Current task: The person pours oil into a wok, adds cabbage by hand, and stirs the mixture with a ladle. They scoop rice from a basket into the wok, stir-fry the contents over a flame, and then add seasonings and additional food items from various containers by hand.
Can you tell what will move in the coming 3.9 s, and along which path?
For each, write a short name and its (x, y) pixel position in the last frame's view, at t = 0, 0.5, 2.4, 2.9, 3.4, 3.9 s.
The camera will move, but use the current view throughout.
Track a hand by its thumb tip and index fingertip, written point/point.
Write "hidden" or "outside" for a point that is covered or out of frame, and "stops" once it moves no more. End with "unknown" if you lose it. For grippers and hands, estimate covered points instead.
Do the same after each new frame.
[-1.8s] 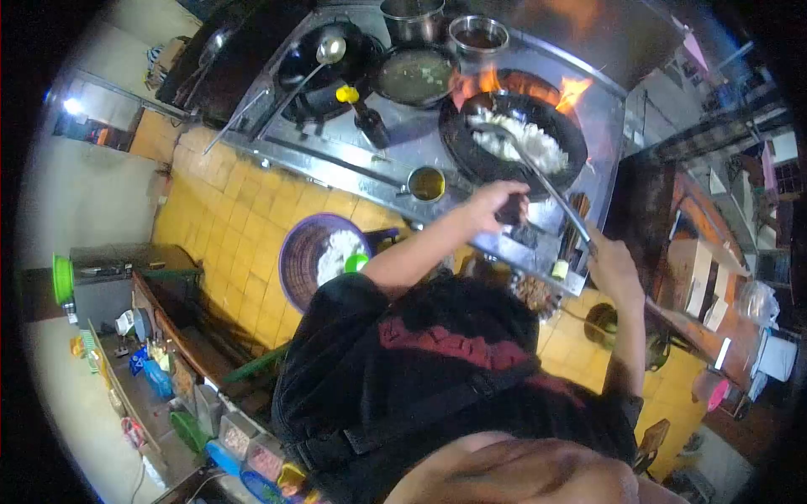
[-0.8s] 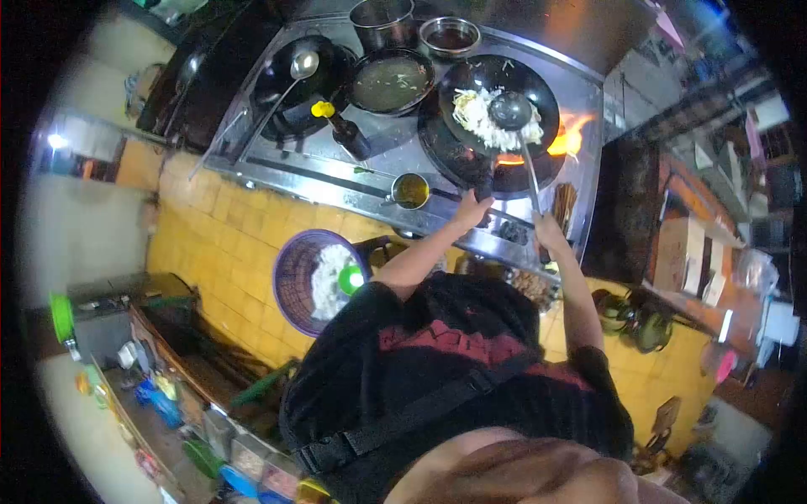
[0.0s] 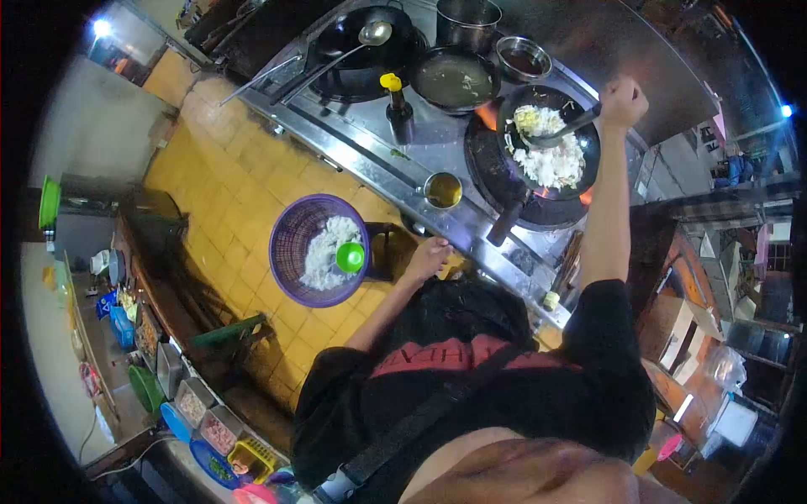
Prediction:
long metal ladle with dark grip: (570, 127) (578, 130) hidden (602, 161) (601, 155) (599, 137)
left hand: (450, 244)/(447, 241) (450, 250)/(448, 247) (535, 338)/(547, 339) (561, 359)/(563, 360) (507, 270)/(511, 266) (481, 242)/(482, 240)
right hand: (627, 75)/(619, 85) (625, 73)/(616, 79) (643, 123)/(631, 135) (645, 144)/(636, 155) (636, 113)/(626, 122) (643, 113)/(637, 124)

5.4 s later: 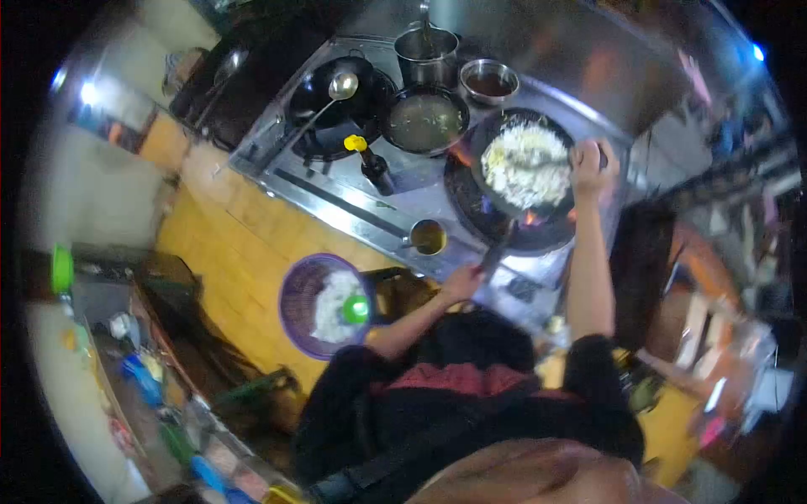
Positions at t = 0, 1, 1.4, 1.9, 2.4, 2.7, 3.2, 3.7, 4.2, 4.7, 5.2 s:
black wok with long handle: (526, 164) (533, 167) (533, 211) (525, 205) (528, 181) (530, 174) (530, 206) (543, 220) (529, 174) (521, 169) (521, 169)
long metal ladle with dark grip: (555, 160) (545, 207) (551, 237) (542, 250) (557, 205) (566, 191) (545, 250) (567, 234) (547, 200) (553, 154) (548, 161)
left hand: (485, 274)/(477, 268) (507, 257)/(506, 261) (543, 252)/(540, 261) (512, 258)/(509, 264) (508, 255)/(505, 258) (508, 252)/(507, 253) (509, 252)/(506, 259) (518, 302)/(516, 313) (499, 255)/(490, 243) (472, 280)/(468, 276) (465, 287)/(465, 283)
right hand: (588, 136)/(585, 149) (553, 239)/(551, 231) (597, 307)/(593, 274) (571, 326)/(572, 293) (552, 271)/(558, 267) (558, 247)/(567, 254) (583, 319)/(585, 296) (594, 305)/(596, 279) (562, 236)/(559, 237) (590, 82)/(581, 91) (576, 94)/(570, 104)

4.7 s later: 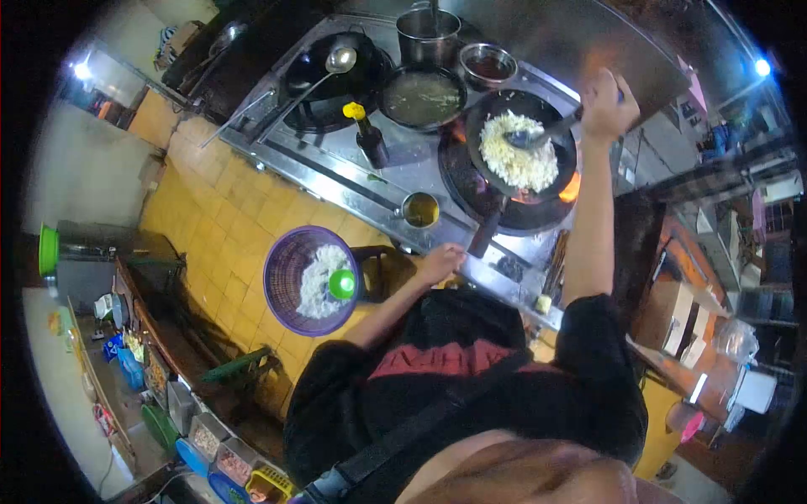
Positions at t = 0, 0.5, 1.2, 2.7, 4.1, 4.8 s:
long metal ladle with dark grip: (555, 129) (549, 136) (556, 136) (553, 146) (561, 146) (547, 140)
right hand: (595, 65)/(586, 72) (580, 75)/(573, 85) (570, 98)/(569, 103) (576, 97)/(570, 110) (584, 112)/(578, 123) (603, 94)/(595, 108)

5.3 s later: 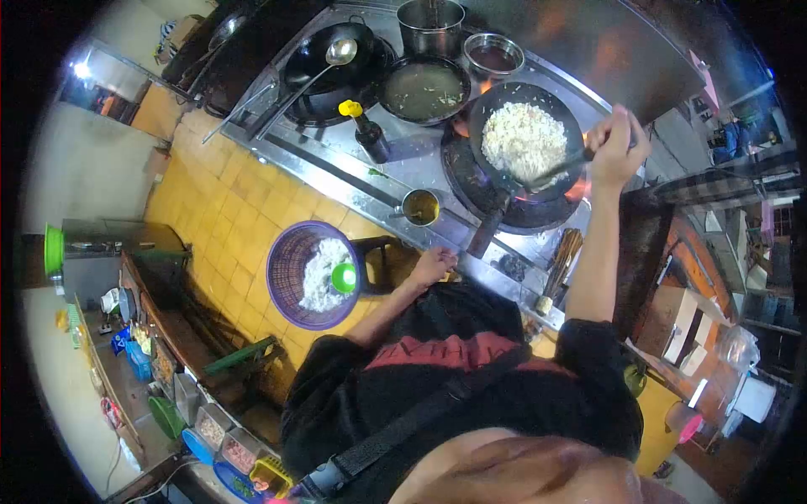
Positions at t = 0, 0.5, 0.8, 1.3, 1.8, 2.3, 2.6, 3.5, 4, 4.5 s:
black wok with long handle: (525, 141) (525, 141) (525, 141) (525, 141) (527, 144) (514, 187) (526, 190) (532, 176) (531, 147) (523, 179)
long metal ladle with dark grip: (567, 164) (555, 162) (548, 140) (546, 131) (552, 160) (534, 203) (540, 217) (571, 201) (560, 170) (535, 220)
left hand: (457, 256)/(455, 254) (458, 250)/(455, 248) (457, 252)/(454, 252) (460, 244)/(458, 243) (493, 232)/(488, 239) (541, 241)/(537, 248) (516, 272)/(514, 276) (500, 256)/(496, 262) (499, 219)/(494, 223) (502, 216)/(499, 227)
right hand: (614, 106)/(605, 118) (606, 100)/(597, 108) (619, 99)/(609, 112) (597, 82)/(587, 94) (580, 186)/(574, 179) (572, 287)/(578, 260) (575, 300)/(575, 270) (583, 302)/(595, 276) (552, 227)/(557, 232) (568, 303)/(574, 273)

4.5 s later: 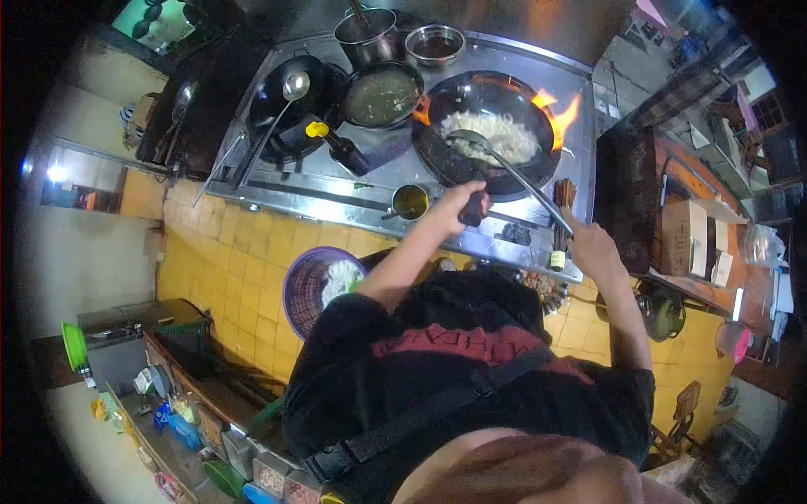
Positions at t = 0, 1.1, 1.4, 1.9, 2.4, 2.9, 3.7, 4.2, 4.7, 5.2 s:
black wok with long handle: (487, 136) (484, 116) (485, 121) (488, 138) (490, 134) (488, 112) (476, 111) stops
long metal ladle with dark grip: (514, 173) (520, 116) (519, 153) (521, 170) (551, 144) (538, 117) (509, 112) (510, 108) (505, 90) (505, 96)
left hand: (483, 181)/(484, 192) (489, 196)/(486, 201) (494, 187)/(493, 195) (518, 233)/(518, 243) (503, 215)/(501, 222) (473, 233)/(475, 235) (434, 241)/(436, 240) (442, 240)/(445, 241) (442, 233)/(445, 234) (437, 239)/(439, 239)
right hand: (574, 241)/(569, 211) (530, 169)/(540, 176) (555, 201)/(563, 200) (576, 226)/(574, 205) (596, 226)/(600, 206) (597, 118)/(580, 112) (530, 30)/(526, 40) (530, 31)/(525, 42) (520, 40)/(517, 51) (503, 40)/(505, 49)

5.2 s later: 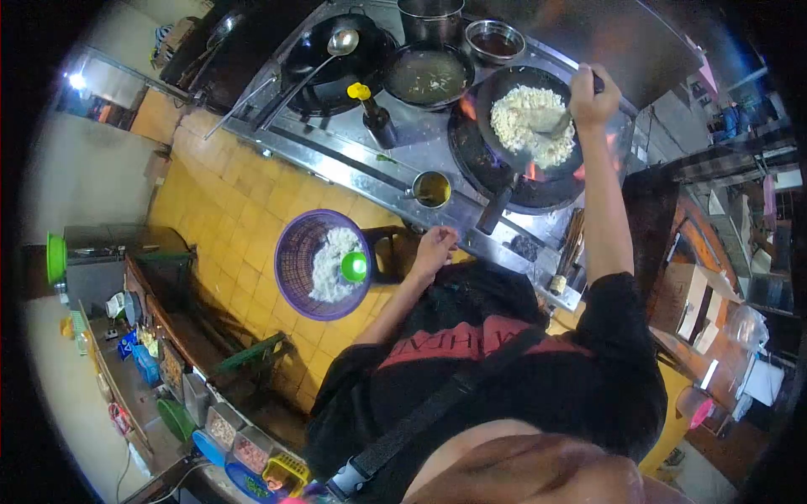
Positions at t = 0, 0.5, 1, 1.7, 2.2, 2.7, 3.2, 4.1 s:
black wok with long handle: (530, 123) (530, 123) (530, 123) (538, 119) (543, 132) (545, 156) (544, 163) (534, 125)
long metal ladle with dark grip: (565, 117) (561, 124) (561, 102) (577, 124) (561, 177) (555, 196) (552, 212) (582, 181)
left hand: (452, 234)/(454, 234) (461, 236)/(460, 236) (460, 229)/(459, 230) (492, 224)/(485, 221) (531, 213)/(529, 218) (534, 256)/(530, 264) (523, 228)/(521, 234) (509, 208)/(505, 207)
right hand: (580, 64)/(578, 73) (607, 76)/(601, 84) (599, 61)/(592, 68) (592, 97)/(589, 98) (587, 251)/(589, 237) (594, 281)/(593, 258) (576, 286)/(578, 262) (562, 243)/(577, 233)

